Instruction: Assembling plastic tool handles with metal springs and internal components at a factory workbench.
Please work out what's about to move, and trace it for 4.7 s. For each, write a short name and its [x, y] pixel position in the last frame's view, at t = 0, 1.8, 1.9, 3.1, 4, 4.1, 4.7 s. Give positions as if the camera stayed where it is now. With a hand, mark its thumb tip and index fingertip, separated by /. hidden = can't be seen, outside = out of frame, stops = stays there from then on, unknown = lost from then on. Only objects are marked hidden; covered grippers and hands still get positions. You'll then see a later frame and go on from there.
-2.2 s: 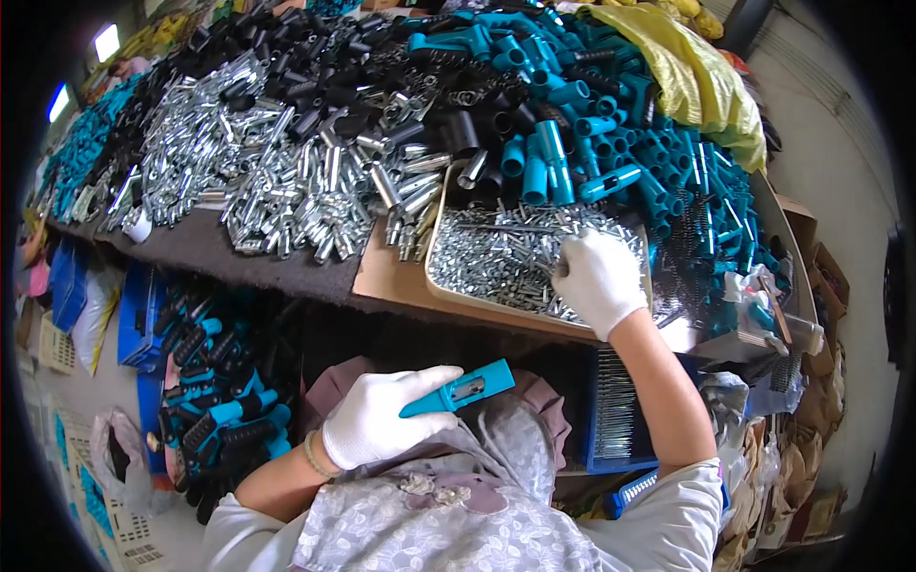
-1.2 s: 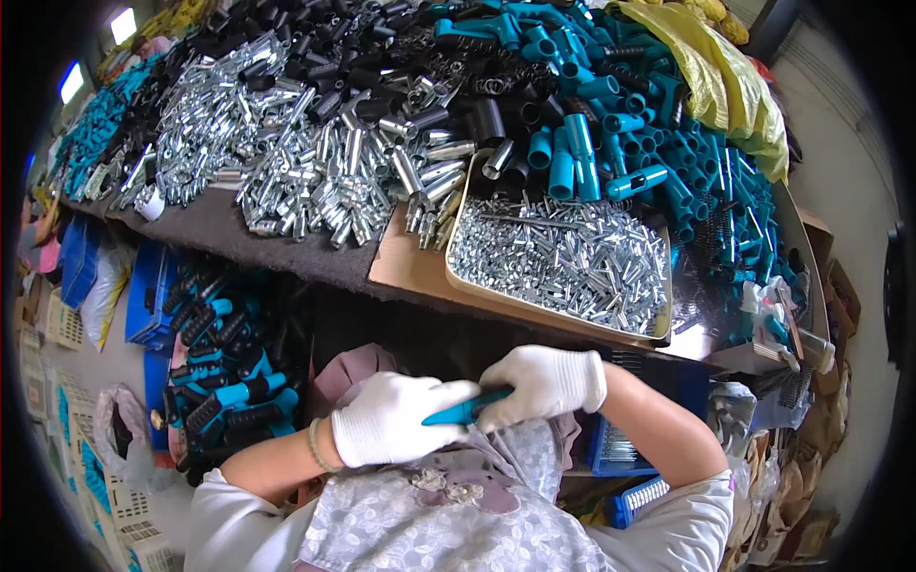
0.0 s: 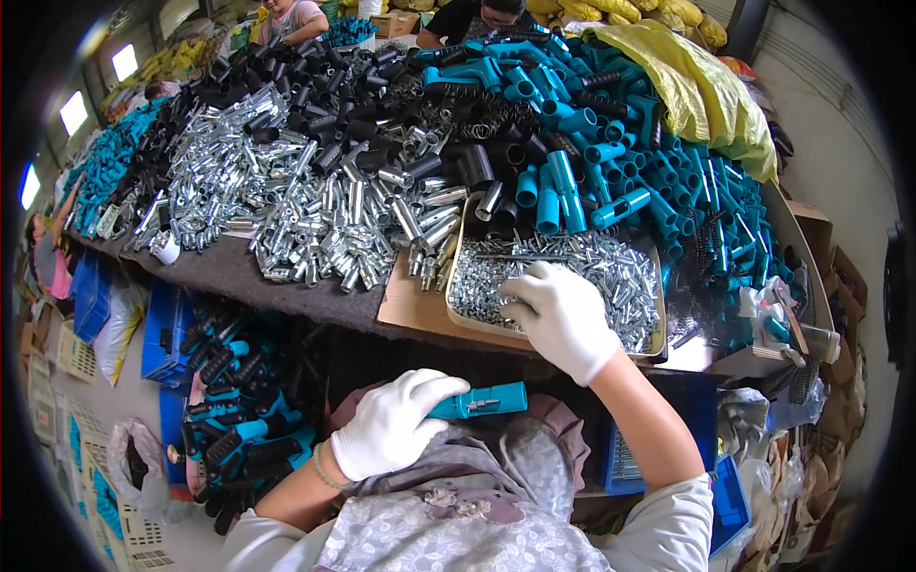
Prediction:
teal slotted handle tube with metal insert: [477, 402] [448, 397] [447, 395] [476, 397] [435, 360] [433, 357] [428, 362]
left hand: [444, 426]/[464, 386] [444, 416]/[457, 345] [442, 415]/[454, 343] [454, 429]/[462, 395] [412, 377]/[437, 351] [411, 372]/[433, 346] [412, 387]/[421, 358]
right hand: [506, 309]/[508, 301] [470, 400]/[467, 379] [470, 405]/[465, 378] [502, 314]/[507, 307] [501, 281]/[502, 275] [497, 291]/[493, 286] [431, 372]/[446, 366]

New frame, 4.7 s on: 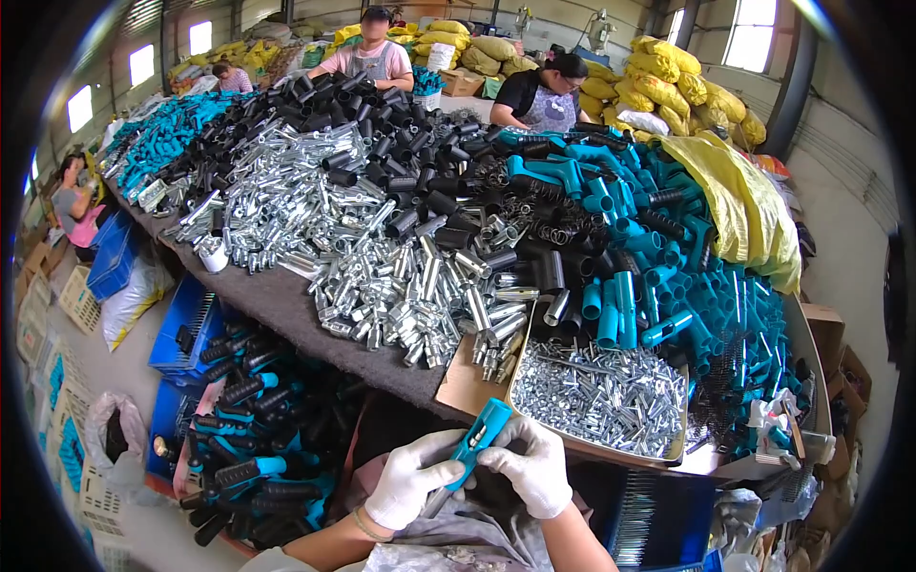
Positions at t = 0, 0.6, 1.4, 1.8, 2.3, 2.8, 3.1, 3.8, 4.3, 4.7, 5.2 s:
teal slotted handle tube with metal insert: [477, 443] [448, 422] [398, 405] [413, 410] [403, 410] [404, 413] [447, 446] [524, 492] [507, 490] [483, 480] [493, 486]
black grip sleeve: [455, 239] [455, 239] [438, 246] [404, 259] [367, 263] [447, 332] [518, 421] [581, 441] [533, 480] [493, 479] [503, 486]
left hand: [461, 465]/[468, 438] [432, 443]/[447, 416] [381, 415]/[408, 401] [394, 424]/[415, 404] [390, 425]/[403, 402] [387, 435]/[406, 405] [426, 467]/[441, 439] [506, 493]/[522, 492] [530, 515]/[518, 458] [508, 506]/[481, 469] [511, 514]/[489, 470]
right hand: [478, 453]/[492, 449] [444, 426]/[446, 410] [451, 257]/[463, 241] [423, 270]/[421, 246] [372, 269]/[383, 254] [442, 361]/[458, 299] [507, 438]/[526, 394] [586, 439]/[584, 409] [535, 491]/[545, 456] [686, 429]/[691, 424] [696, 420]/[704, 425]

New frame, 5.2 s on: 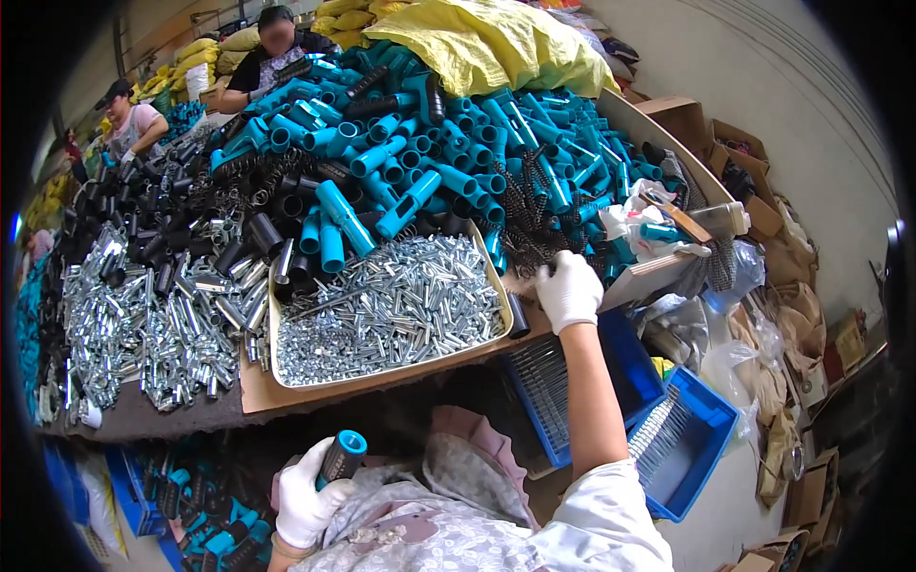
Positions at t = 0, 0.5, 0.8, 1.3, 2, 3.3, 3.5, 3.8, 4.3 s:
teal slotted handle tube with metal insert: [336, 463] [334, 455] [325, 459] [312, 462] [302, 451] [273, 430] [267, 438] [254, 460] [291, 498]
black grip sleeve: [341, 459] [337, 452] [329, 452] [318, 452] [307, 440] [275, 417] [270, 424] [258, 444] [308, 478]
teal pistol-grip handle: [245, 142] [245, 142] [245, 142] [245, 142] [245, 142] [232, 159] [210, 111] [273, 300] [374, 422]
long black coil spring: hidden [460, 207] [368, 234] [383, 246] hidden [282, 384] [278, 389] [265, 405] [331, 450]
left hand: [358, 485]/[335, 446] [354, 476]/[334, 436] [346, 477]/[329, 438] [333, 478]/[318, 437] [324, 465]/[304, 425] [289, 442]/[268, 400] [285, 449]/[265, 404] [279, 469]/[254, 425] [324, 505]/[300, 454]
right hand: [544, 266]/[559, 266] [494, 228]/[498, 222] [405, 244]/[412, 237] [395, 246]/[400, 238] [375, 295]/[372, 277] [244, 165]/[231, 146] [220, 134]/[208, 95] [263, 319]/[262, 257] [384, 435]/[368, 404]

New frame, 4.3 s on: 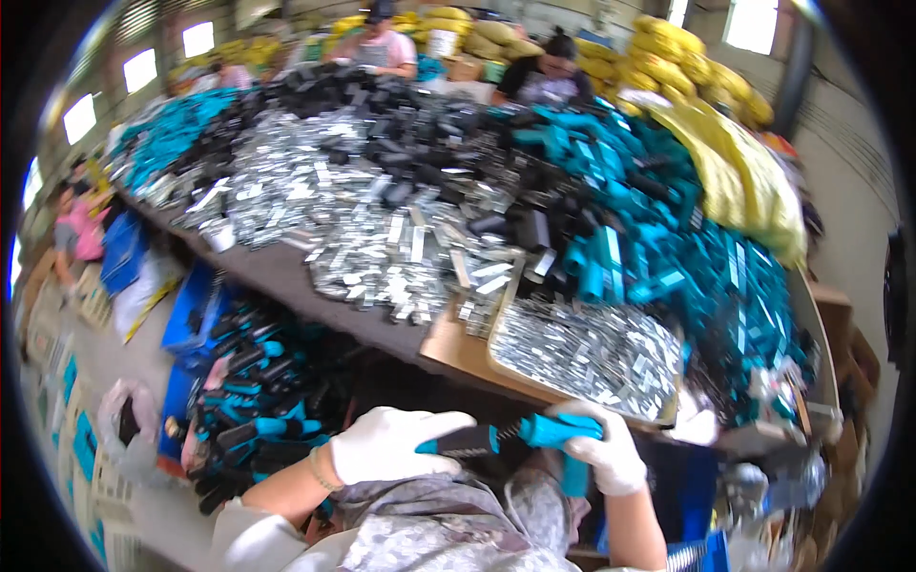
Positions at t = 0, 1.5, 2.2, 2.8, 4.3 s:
teal slotted handle tube with metal insert: [432, 446] [442, 448] [414, 434] [416, 429] [481, 443]
black grip sleeve: [465, 442] [475, 454] [434, 439] [438, 427] hidden
teal pistol-grip handle: [564, 435] [547, 473] [509, 455] [488, 420] [495, 505]
left hand: [461, 470]/[473, 420] [449, 468]/[476, 436] [438, 440]/[444, 423] [430, 453]/[439, 435] [335, 248]/[330, 241]
right hand: [573, 449]/[557, 417] [533, 472]/[510, 450] [587, 451]/[564, 418] [527, 488]/[510, 457] [461, 450]/[460, 431]

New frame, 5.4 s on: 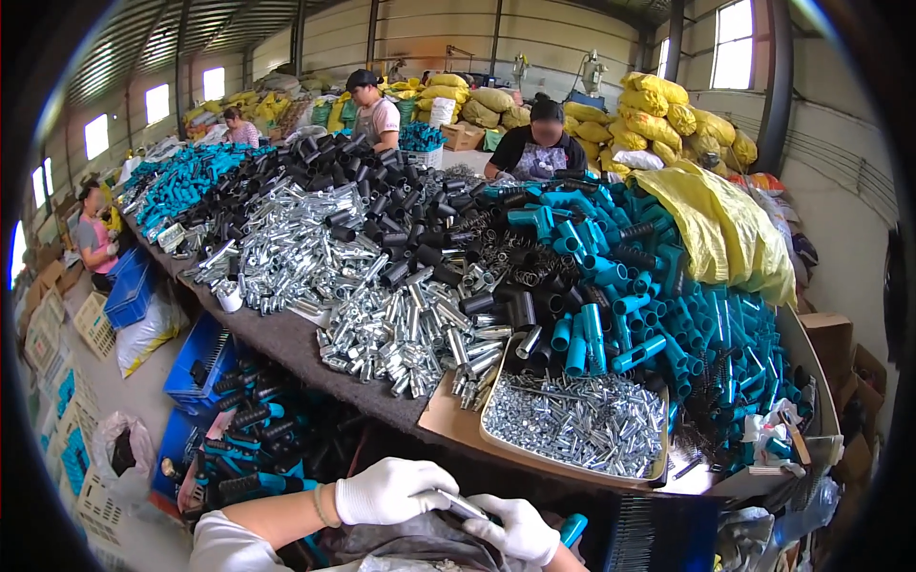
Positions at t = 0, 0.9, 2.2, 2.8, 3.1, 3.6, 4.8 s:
teal slotted handle tube with metal insert: [487, 522] hidden hidden [447, 524] [463, 523] hidden hidden
teal pistol-grip handle: [570, 533] [575, 535] [578, 540] [537, 510] hidden hidden hidden
short silver metal fitting: [438, 493] [442, 501] [454, 510] hidden hidden hidden hidden
left hand: [447, 502]/[453, 490] [443, 500]/[446, 481] [452, 518]/[465, 505] [456, 544]/[473, 506] [436, 530]/[456, 503] [458, 528]/[458, 514] [473, 536]/[466, 529]
right hand: [467, 523]/[466, 499] [468, 533]/[468, 510] [472, 537]/[474, 514] [607, 487]/[579, 506] [496, 485]/[491, 483] [467, 481]/[473, 474] [469, 497]/[466, 494]

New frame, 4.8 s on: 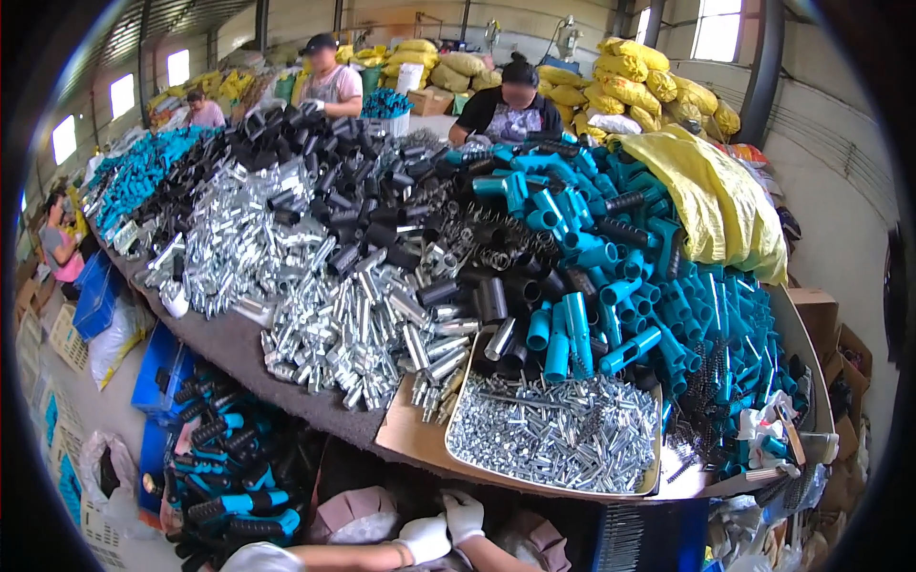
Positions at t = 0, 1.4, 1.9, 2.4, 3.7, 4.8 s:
teal pistol-grip handle: hidden [276, 512] [215, 472] stops
slotted silver metal tube: hidden hidden hidden hidden [432, 505] [375, 479]
thin metal plunger rod: hidden hidden hidden hidden [505, 515] [365, 461]
left hand: [455, 535]/[448, 526] [284, 525]/[271, 498] [294, 533]/[288, 518] [351, 425]/[346, 407] [404, 529]/[412, 494] [393, 512]/[402, 480]
right hand: [449, 493]/[445, 490] [478, 503]/[468, 504] [469, 507]/[461, 506] [418, 500]/[410, 495] [529, 515]/[524, 514] [565, 377]/[567, 363]

